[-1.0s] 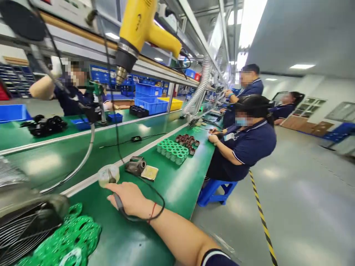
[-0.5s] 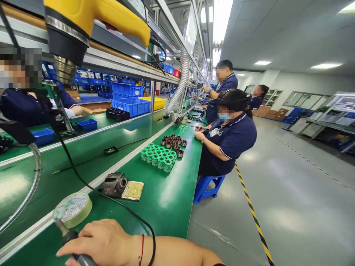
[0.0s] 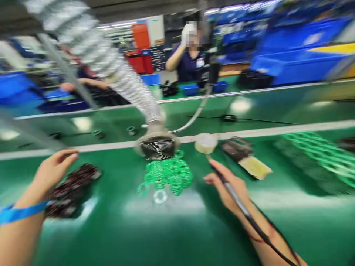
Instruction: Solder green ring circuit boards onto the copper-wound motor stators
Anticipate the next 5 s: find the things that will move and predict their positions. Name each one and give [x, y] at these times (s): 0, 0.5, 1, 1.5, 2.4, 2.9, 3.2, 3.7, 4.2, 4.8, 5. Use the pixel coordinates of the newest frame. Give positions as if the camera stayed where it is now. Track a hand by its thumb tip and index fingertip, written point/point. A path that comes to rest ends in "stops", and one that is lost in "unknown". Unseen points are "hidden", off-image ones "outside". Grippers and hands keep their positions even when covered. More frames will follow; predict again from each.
soldering iron: [230, 191] [213, 206] [166, 215] [162, 213] [187, 233] [185, 228] [184, 229] [186, 234] [186, 245] [179, 263] [178, 259]
copper-wound motor stator: hidden [86, 179] [130, 220] [135, 207] [135, 214] stops
green ring circuit board: hidden [151, 201] [151, 201] [148, 215] [154, 209] stops
left hand: [84, 155]/[82, 152] [94, 180]/[97, 181] [119, 227]/[129, 204] [136, 214]/[142, 197] [140, 221]/[143, 206] [142, 221]/[144, 207] stops
right hand: [208, 172]/[203, 163] [191, 196]/[196, 187] [161, 210]/[157, 195] [154, 212]/[152, 195] [171, 224]/[170, 222] [168, 219]/[170, 218] [167, 220]/[169, 218] [168, 224]/[168, 220] [166, 234]/[164, 227] [161, 244]/[159, 234] [162, 243]/[160, 231]

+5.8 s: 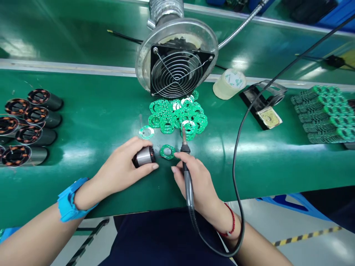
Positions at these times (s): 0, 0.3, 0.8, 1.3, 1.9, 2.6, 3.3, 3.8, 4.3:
soldering iron: [187, 176] [193, 170] [178, 164] [170, 169] [167, 168] [199, 177] [199, 182] [172, 164] [168, 171]
copper-wound motor stator: [145, 157] [154, 167] [153, 159] [155, 160] [154, 162] [156, 161] [157, 161] [157, 159] [154, 160]
green ring circuit board: [168, 151] [168, 153] [160, 151] [156, 158] [155, 162] [157, 160] [158, 160] [159, 157] [155, 160]
left hand: [156, 161]/[154, 149] [161, 177]/[161, 159] [144, 153]/[153, 149] [145, 151]/[145, 156] [153, 155]/[152, 158] [149, 152]/[146, 158] [148, 152]/[147, 157] [148, 156]/[150, 157] [153, 155]/[153, 157]
right hand: [175, 165]/[171, 154] [174, 160]/[178, 145] [160, 158]/[162, 137] [159, 164]/[147, 148] [158, 167]/[143, 153] [183, 175]/[177, 154] [180, 174]/[172, 157] [159, 165]/[150, 147] [155, 170]/[144, 154]

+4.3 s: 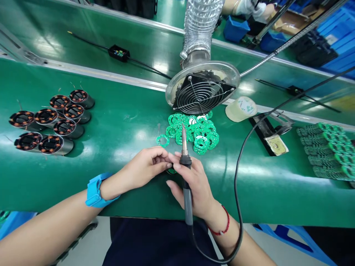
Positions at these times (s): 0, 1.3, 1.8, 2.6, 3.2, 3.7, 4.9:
soldering iron: [186, 181] [200, 179] [192, 172] [196, 182] [223, 195] [215, 185] [194, 175]
green ring circuit board: [171, 168] [174, 165] [178, 162] [173, 165] [174, 166] [176, 165] [173, 171]
left hand: [170, 164]/[169, 165] [164, 160]/[163, 164] [163, 165]/[163, 167] [167, 160]/[164, 166] [165, 159]/[162, 165] [165, 159]/[162, 165] [170, 172]/[172, 171]
right hand: [171, 177]/[169, 162] [185, 173]/[181, 157] [177, 169]/[178, 150] [183, 172]/[176, 161] [205, 188]/[193, 176] [200, 173]/[204, 155] [171, 178]/[177, 156]

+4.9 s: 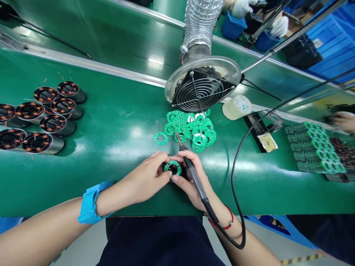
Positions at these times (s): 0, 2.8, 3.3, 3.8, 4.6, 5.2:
soldering iron: [193, 173] [181, 170] [183, 167] [208, 176] [206, 177] [212, 178]
copper-wound motor stator: [172, 171] [218, 191] [247, 197] [214, 181] [174, 171] [170, 173]
green ring circuit board: [172, 168] [223, 191] hidden hidden [177, 177] [172, 173]
right hand: [170, 176]/[177, 154] [168, 167]/[164, 157] [170, 173]/[164, 154] [183, 170]/[184, 153] [184, 168]/[188, 151] [185, 173]/[195, 156]

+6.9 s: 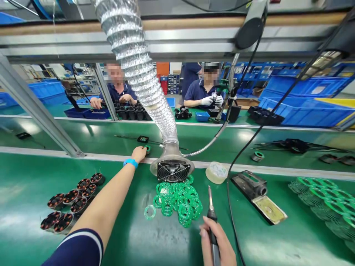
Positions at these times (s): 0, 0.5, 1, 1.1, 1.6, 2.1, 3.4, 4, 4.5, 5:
soldering iron: [213, 231] [206, 242] [199, 255] [198, 258] [171, 223] [193, 263] outside outside outside [189, 257]
copper-wound motor stator: [146, 151] [121, 161] stops
green ring circuit board: [146, 149] [126, 151] stops
copper-wound motor stator: [98, 180] [96, 180] [117, 208] [120, 220] [136, 241] [152, 240] [160, 232] [159, 232] [160, 232] [157, 237]
green ring circuit board: hidden hidden hidden hidden hidden [169, 223] [169, 223] [169, 223] [169, 223] [174, 236]
left hand: [150, 146]/[148, 144] [101, 179]/[99, 173] [126, 205]/[123, 203] [131, 215]/[127, 217] [132, 248]/[143, 229] [153, 245]/[159, 233] [159, 233]/[167, 227] [159, 234]/[166, 226] [160, 233]/[167, 225] [159, 248]/[160, 221]

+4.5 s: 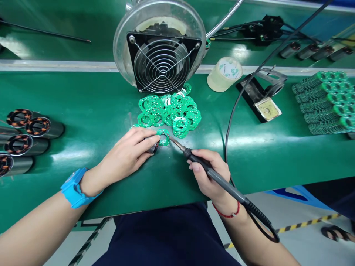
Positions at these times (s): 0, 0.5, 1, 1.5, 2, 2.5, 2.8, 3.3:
soldering iron: [210, 171] [191, 160] [178, 158] [169, 164] [173, 170] [199, 180] [192, 175] [169, 160]
copper-wound motor stator: [153, 147] [151, 152] [148, 157] [151, 157] [149, 158] [153, 157] [154, 157] [156, 152]
green ring circuit board: [163, 138] [169, 147] [157, 154] [156, 155] [154, 155] [157, 155] [157, 155] [160, 150]
left hand: [153, 148]/[161, 140] [155, 159]/[152, 138] [142, 164]/[152, 145] [145, 150]/[147, 152] [144, 147]/[144, 152] [145, 146]/[143, 152] [144, 146]/[143, 151] [143, 156]/[145, 157]
right hand: [191, 161]/[189, 152] [171, 154]/[175, 136] [159, 156]/[160, 135] [156, 161]/[145, 142] [162, 159]/[147, 144] [179, 174]/[170, 162] [172, 163]/[167, 144] [155, 158]/[149, 139]

